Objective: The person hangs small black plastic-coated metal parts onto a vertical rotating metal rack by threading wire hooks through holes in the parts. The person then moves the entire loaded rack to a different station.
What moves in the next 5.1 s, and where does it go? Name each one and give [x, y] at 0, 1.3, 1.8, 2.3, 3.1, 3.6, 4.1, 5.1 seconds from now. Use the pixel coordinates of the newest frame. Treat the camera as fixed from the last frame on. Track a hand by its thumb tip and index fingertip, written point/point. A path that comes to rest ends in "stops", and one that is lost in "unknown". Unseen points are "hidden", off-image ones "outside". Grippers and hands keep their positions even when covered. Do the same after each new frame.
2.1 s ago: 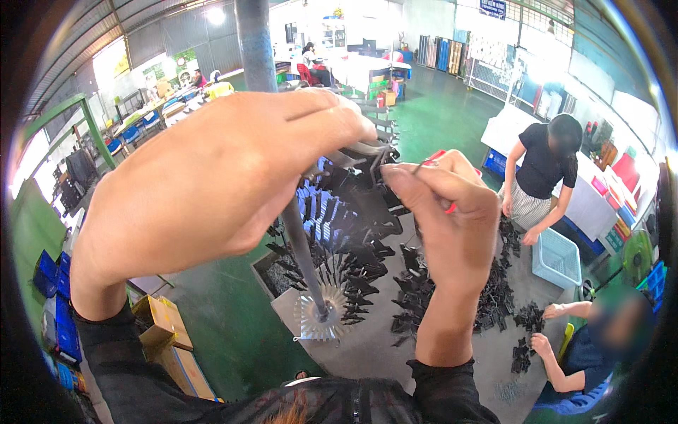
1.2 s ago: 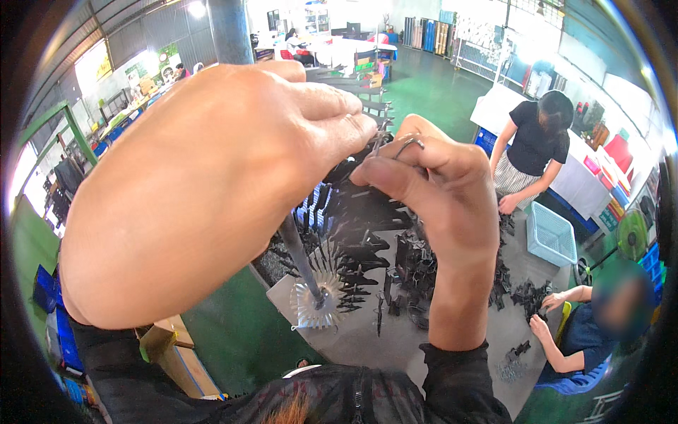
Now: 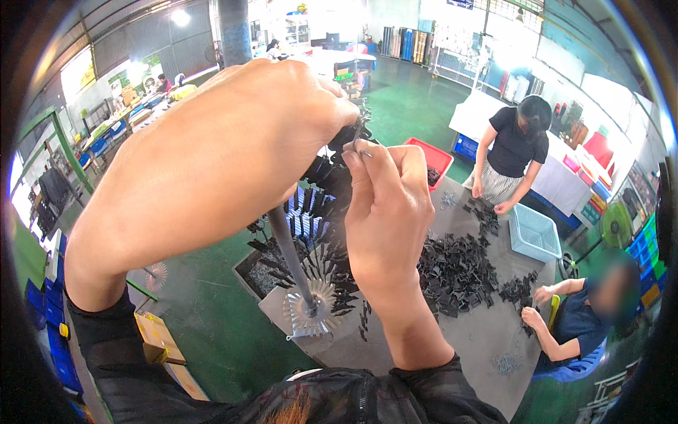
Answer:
metal rack pole with spoked discs: [283, 233] [280, 222] [299, 211] [313, 204] [305, 232] [281, 240] [276, 227] [287, 230]
bunch of black parts on wire hooks: [362, 238] [399, 249] [502, 235] hidden hidden hidden hidden hidden
bunch of black parts on wire hooks: hidden hidden hidden hidden [370, 205] [359, 208] [419, 247] [382, 225]
right hand: [354, 158]/[363, 150] [411, 195]/[404, 194] [541, 178]/[532, 175] [517, 229]/[523, 228] [386, 176]/[399, 157] [357, 146]/[350, 161] [463, 182]/[445, 188] [380, 141]/[377, 144]

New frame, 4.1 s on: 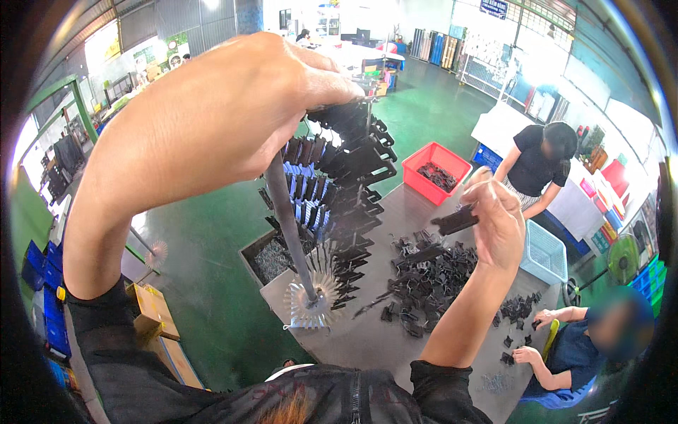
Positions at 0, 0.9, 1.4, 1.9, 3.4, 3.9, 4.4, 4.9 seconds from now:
metal rack pole with spoked discs: [284, 214] [295, 219] hidden hidden [290, 221] [311, 243] [303, 211] [322, 207]
bunch of black parts on wire hooks: [429, 252] [394, 225] [508, 228] hidden hidden hidden hidden hidden
bunch of black parts on wire hooks: hidden hidden hidden hidden [426, 249] [411, 242] [432, 230] [499, 197]
right hand: [481, 191]/[462, 196] [401, 139]/[398, 142] [548, 167]/[536, 170] [524, 239]/[529, 240] [461, 182]/[447, 191] [381, 134]/[385, 130] [470, 150]/[452, 153] [530, 130]/[523, 130]

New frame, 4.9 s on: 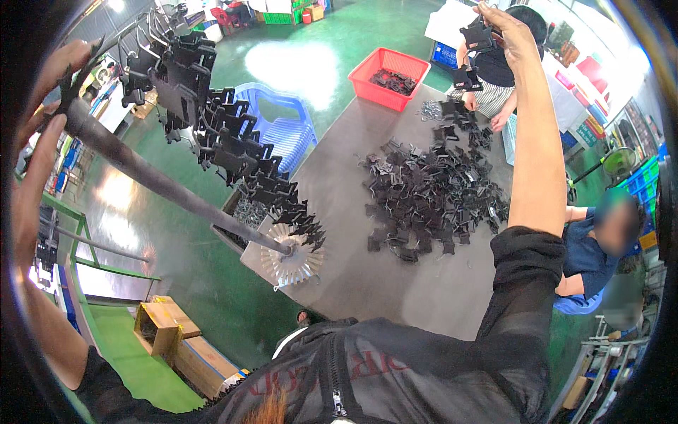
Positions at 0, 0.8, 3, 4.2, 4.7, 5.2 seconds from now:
metal rack pole with spoked discs: [175, 193] [120, 241] [165, 224] [126, 259] [124, 266] [126, 249]
bunch of black parts on wire hooks: hidden [174, 167] [481, 210] hidden hidden hidden
bunch of black parts on wire hooks: hidden hidden hidden [242, 198] [291, 194] [291, 151]
left hand: [54, 119]/[86, 64] [66, 135]/[101, 64] [55, 166]/[74, 79] [63, 138]/[91, 59] [73, 136]/[97, 47] [57, 111]/[94, 38]
right hand: [485, 8]/[476, 9] [275, 68]/[281, 47] [475, 188]/[485, 180] [221, 40]/[226, 71] [225, 24]/[229, 37] [278, 16]/[279, 27]

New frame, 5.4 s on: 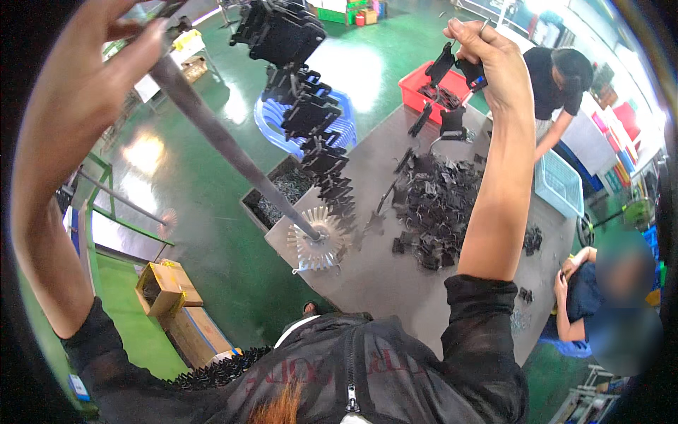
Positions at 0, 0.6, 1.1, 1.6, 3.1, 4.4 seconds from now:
metal rack pole with spoked discs: [228, 148] [206, 158] [204, 153] [220, 154] [236, 141] [228, 146]
bunch of black parts on wire hooks: hidden [298, 105] [303, 101] [416, 137] hidden hidden
left hand: [137, 25]/outside [195, 15]/outside [170, 25]/outside [194, 13]/outside [135, 31]/outside [208, 6]/outside
right hand: [453, 22]/[446, 29] [442, 148]/[453, 139] [269, 16]/[279, 16] [477, 31]/[456, 61] [515, 181]/[527, 173] [488, 50]/[472, 74]

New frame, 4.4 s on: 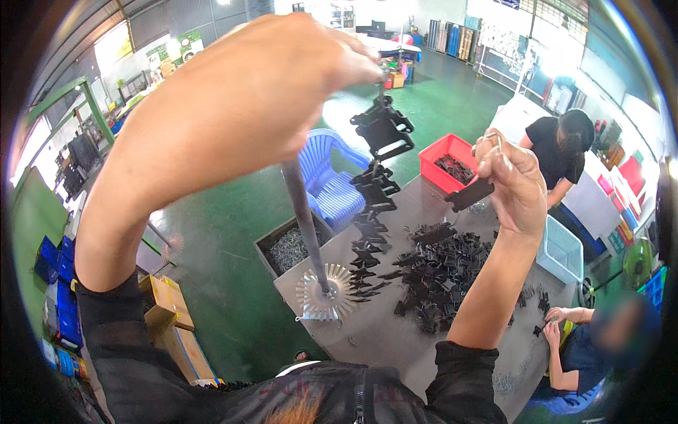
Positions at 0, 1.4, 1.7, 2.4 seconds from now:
bunch of black parts on wire hooks: [436, 233] [528, 256] hidden hidden
bunch of black parts on wire hooks: hidden [330, 179] [330, 179] [372, 198]
right hand: [497, 158]/[482, 175] [566, 206]/[560, 205] [522, 262]/[534, 261] [387, 113]/[390, 116]

